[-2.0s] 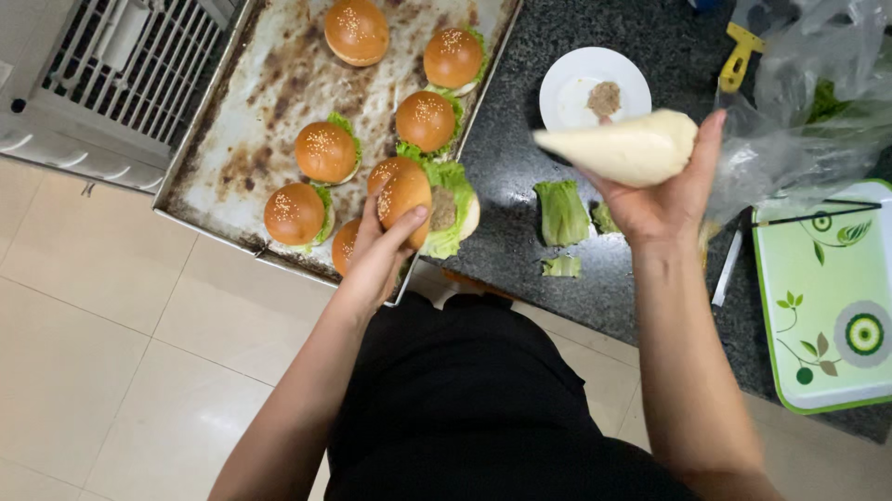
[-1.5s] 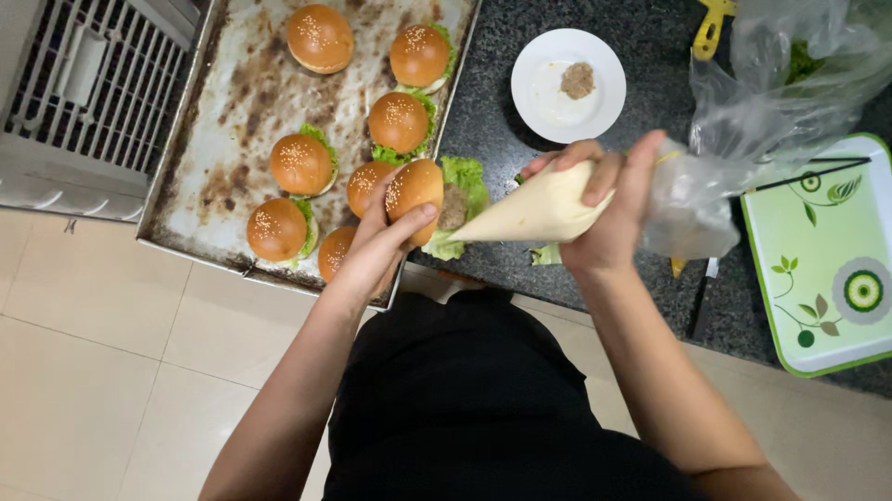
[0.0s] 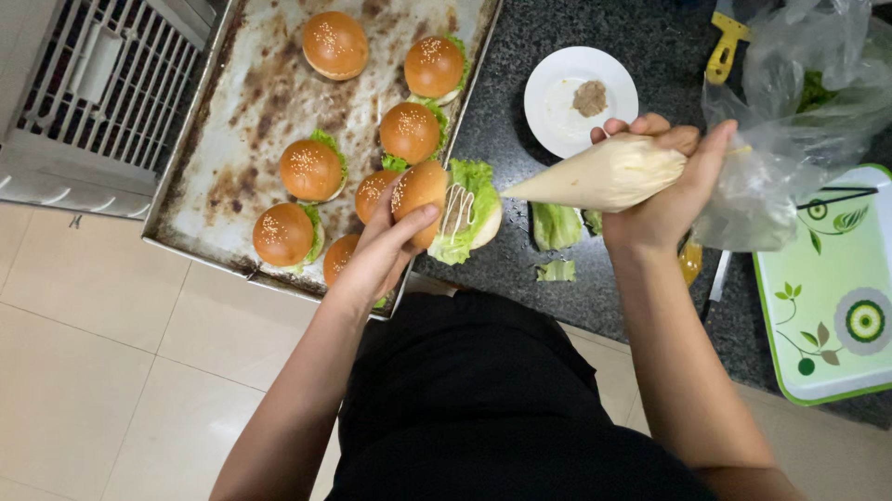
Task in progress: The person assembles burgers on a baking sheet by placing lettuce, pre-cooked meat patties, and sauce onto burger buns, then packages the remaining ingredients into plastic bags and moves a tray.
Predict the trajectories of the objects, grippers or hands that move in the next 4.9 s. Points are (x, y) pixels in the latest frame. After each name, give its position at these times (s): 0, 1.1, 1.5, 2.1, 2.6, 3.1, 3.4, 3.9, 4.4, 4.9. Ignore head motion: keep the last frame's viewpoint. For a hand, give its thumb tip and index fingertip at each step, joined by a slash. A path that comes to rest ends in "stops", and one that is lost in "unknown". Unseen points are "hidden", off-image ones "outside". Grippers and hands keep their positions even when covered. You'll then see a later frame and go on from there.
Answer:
sesame burger with lettuce: (439, 207) (419, 156) (349, 98) (347, 107) stops
sesame burger bun: (334, 45) (334, 45) (334, 45) (334, 45) (336, 22) (336, 51) (421, 124) (499, 193) (488, 212) (490, 230)
piping bag of mayonnaise: (613, 173) (510, 202) (547, 179) (553, 166) (529, 171) (479, 166) (481, 151) stops
left hand: (429, 208)/(417, 173) (385, 137)/(412, 132) (335, 77)/(335, 66) (333, 66)/(286, 27) (351, 46)/outside (336, 39)/(318, 17) (423, 164)/(429, 69) (495, 240)/(486, 167) (494, 242)/(481, 189) (496, 256)/(484, 204)
right hand: (736, 132)/(665, 157) (514, 133)/(474, 140) (555, 127)/(521, 127) (562, 125)/(528, 120) (552, 119)/(524, 127) (480, 136)/(507, 127) (478, 117)/(454, 138) (532, 176)/(513, 161) (545, 216)/(549, 197) (616, 209)/(639, 200)

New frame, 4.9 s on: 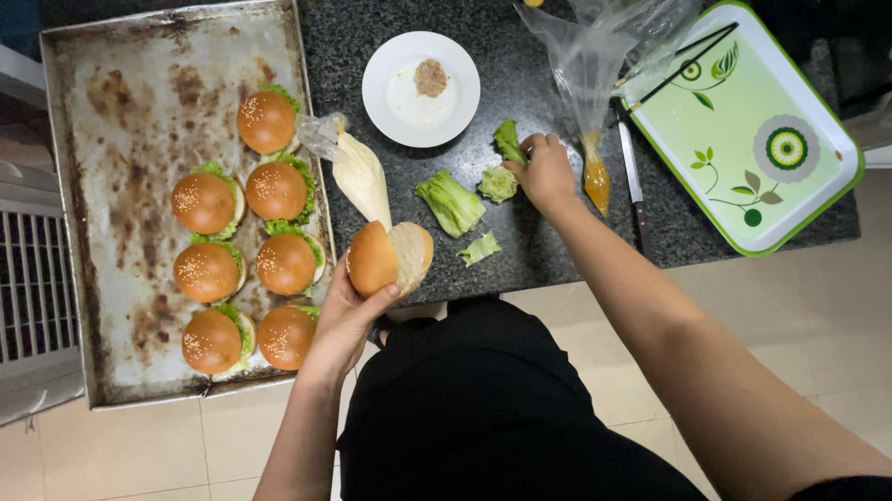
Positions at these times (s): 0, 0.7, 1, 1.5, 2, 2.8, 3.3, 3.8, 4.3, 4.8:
sesame burger bun: (387, 259) (398, 269) (400, 270) (381, 275) (381, 273) (379, 285) (375, 283) (392, 285) (410, 274) (397, 271)
piping bag of orange sauce: (596, 178) (596, 178) (596, 178) (592, 159) (575, 172) (424, 261) (429, 278) (577, 181) (598, 204) (598, 204)
long lettuce leaf: (510, 143) (533, 162) (491, 190) (526, 214) (526, 214) (526, 214) (526, 214) (526, 214) (534, 186) (464, 246)
left hand: (396, 289)/(367, 240) (404, 293)/(381, 255) (408, 297)/(376, 250) (392, 311)/(357, 251) (386, 316)/(355, 244) (392, 333)/(354, 248) (384, 327)/(346, 245) (396, 329)/(364, 248) (410, 318)/(382, 239) (403, 309)/(371, 239)
right hand: (509, 167)/(525, 149) (532, 173)/(526, 171) (493, 198)/(490, 192) (563, 163)/(598, 142) (596, 139)/(595, 137) (455, 167)/(455, 234) (463, 174)/(470, 238) (567, 137)/(582, 131) (542, 185)/(552, 178) (495, 223)/(478, 197)

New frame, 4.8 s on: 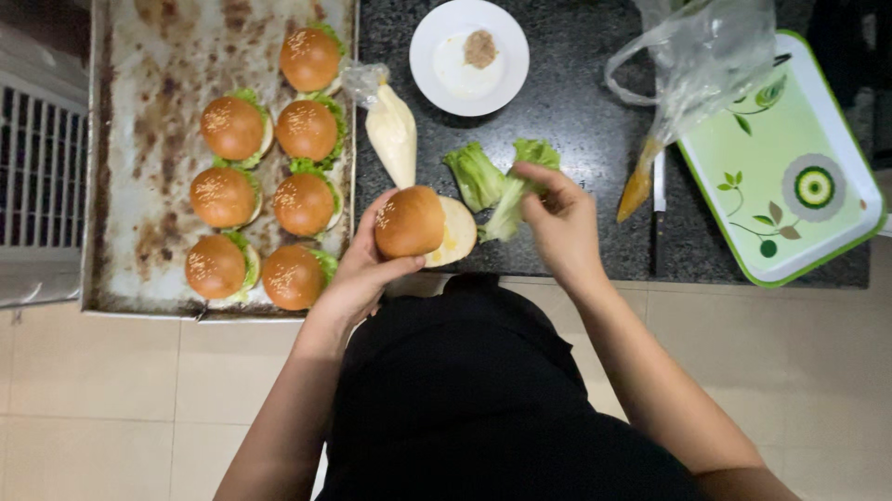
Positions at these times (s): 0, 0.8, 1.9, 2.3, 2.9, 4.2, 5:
sesame burger bun: (422, 225) (406, 230) (403, 232) (405, 235) (373, 226) (346, 207) (344, 211)
long lettuce leaf: (521, 184) (437, 222) (443, 220) (446, 223) (399, 205) (359, 190) (376, 232)
meat patty: (479, 49) (479, 49) (479, 49) (479, 49) (479, 49) (468, 46) (333, 160)
left hand: (422, 265)/(399, 191) (424, 278)/(381, 188) (415, 278)/(370, 190) (418, 280)/(376, 194) (386, 271)/(338, 192) (369, 249)/(309, 183) (374, 248)/(312, 178)
right hand: (527, 195)/(515, 166) (444, 239)/(437, 195) (437, 239)/(447, 173) (439, 245)/(428, 199) (496, 144)/(492, 131) (474, 35)/(491, 53) (363, 175)/(373, 177)

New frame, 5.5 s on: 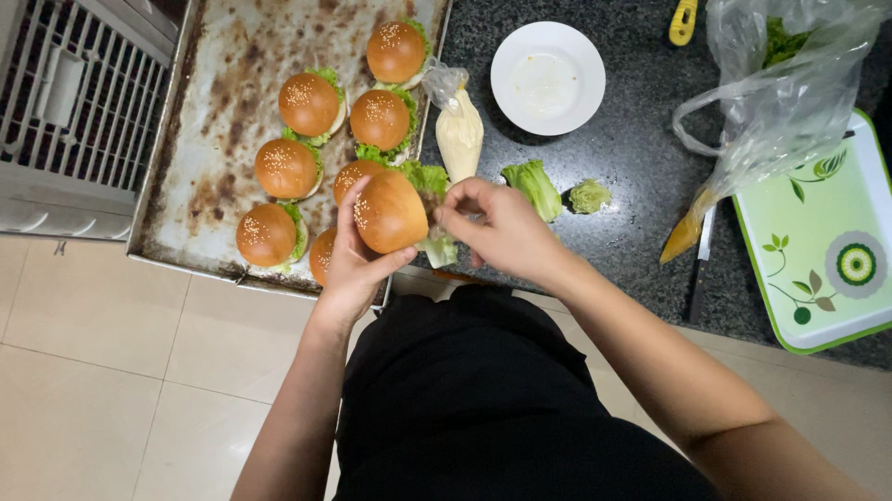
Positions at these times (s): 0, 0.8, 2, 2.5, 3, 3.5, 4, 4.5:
sesame burger bun: (392, 212) (405, 208) (385, 221) (404, 207) (429, 215) (428, 213) (419, 208) (373, 172)
piping bag of mayonnaise: (459, 134) (459, 134) (456, 150) (606, 124) (549, 196) (573, 163) (575, 175) (514, 195)
long lettuce leaf: (435, 212) (444, 205) (417, 223) (435, 209) (464, 209) (459, 225) (448, 211) (395, 180)
meat patty: (433, 210) (444, 200) (406, 206) (425, 192) (447, 197) (471, 203) hidden hidden
left hand: (415, 255)/(367, 176) (418, 252)/(374, 170) (392, 260)/(357, 191) (405, 250)/(381, 169) (428, 264)/(416, 172) (427, 265)/(413, 174) (397, 236)/(393, 167) (329, 149)/(355, 127)
right hand: (441, 214)/(447, 218) (451, 206)/(470, 179) (437, 136)/(473, 113) (685, 66)/(630, 82) (663, 113)/(599, 185) (693, 105)/(623, 181) (714, 114)/(640, 163) (540, 130)/(519, 146)

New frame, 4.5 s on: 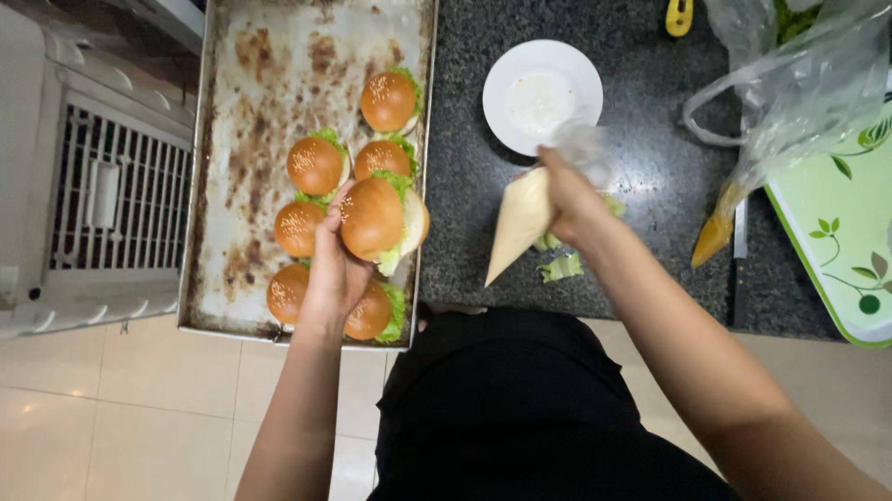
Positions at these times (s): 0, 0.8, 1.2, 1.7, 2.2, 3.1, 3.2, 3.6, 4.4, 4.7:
sesame burger bun: (379, 218) (323, 64) (332, 47) stops
piping bag of mayonnaise: (524, 216) (464, 142) (477, 144) (421, 154) (469, 174) (727, 108) (768, 102) (844, 65) outside outside
long lettuce leaf: (401, 223) (343, 82) (351, 73) stops
left hand: (333, 206)/(356, 178) (293, 39)/(290, 41) (320, 65)/(292, 44) (424, 135)/(438, 132) (432, 145)/(473, 146) (758, 83)/(759, 67) (825, 85)/(815, 63) outside (823, 90)/(814, 77) (606, 136)/(597, 127)
right hand: (541, 148)/(523, 166) (460, 172)/(490, 133) (456, 168)/(500, 121) (446, 171)/(443, 121) (555, 209)/(565, 189) (822, 170)/(783, 186) (854, 161)/(821, 172) outside/(851, 110) outside (752, 113)/(741, 109)

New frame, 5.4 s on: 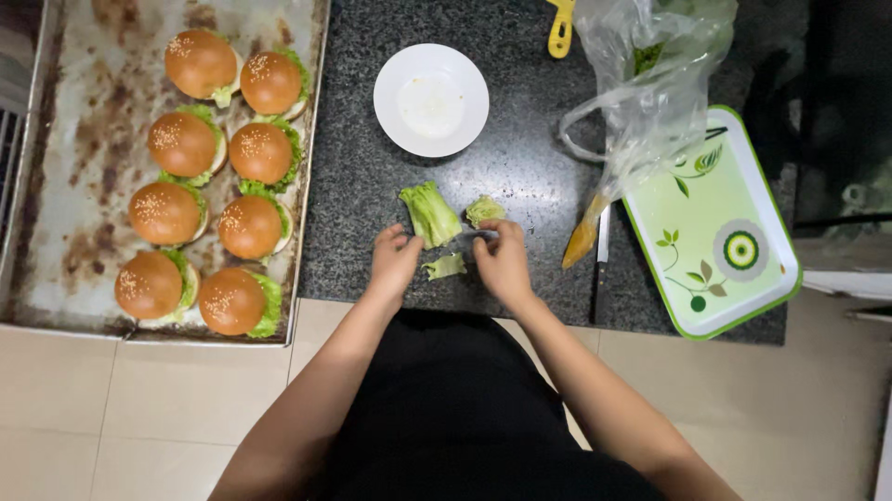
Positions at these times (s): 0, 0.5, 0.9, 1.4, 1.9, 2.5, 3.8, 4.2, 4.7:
piping bag of orange sauce: (583, 237) (583, 237) (583, 237) (583, 237) (583, 237) (583, 237) (569, 212) (535, 178) (544, 184)
large lettuce piece: (431, 214) (442, 215) (579, 144) (642, 70) outside outside (741, 31) stops
small round lettuce piece: (484, 212) (481, 209) (500, 195) (530, 172) stops
clear plastic bag of lettuce: (655, 49) (655, 49) (655, 49) (693, 19) outside outside (793, 62) stops
left hand: (419, 238)/(400, 226) (436, 221)/(448, 225) (533, 145)/(537, 143) outside outside outside (596, 176)/(601, 180) (516, 142)/(533, 147) (532, 152)/(541, 156)
right hand: (478, 240)/(484, 222) (439, 248)/(466, 203) (561, 175)/(582, 144) (627, 90)/(615, 86) (606, 4)/outside outside (613, 237)/(632, 195) (634, 229)/(648, 212) (645, 224)/(660, 212)

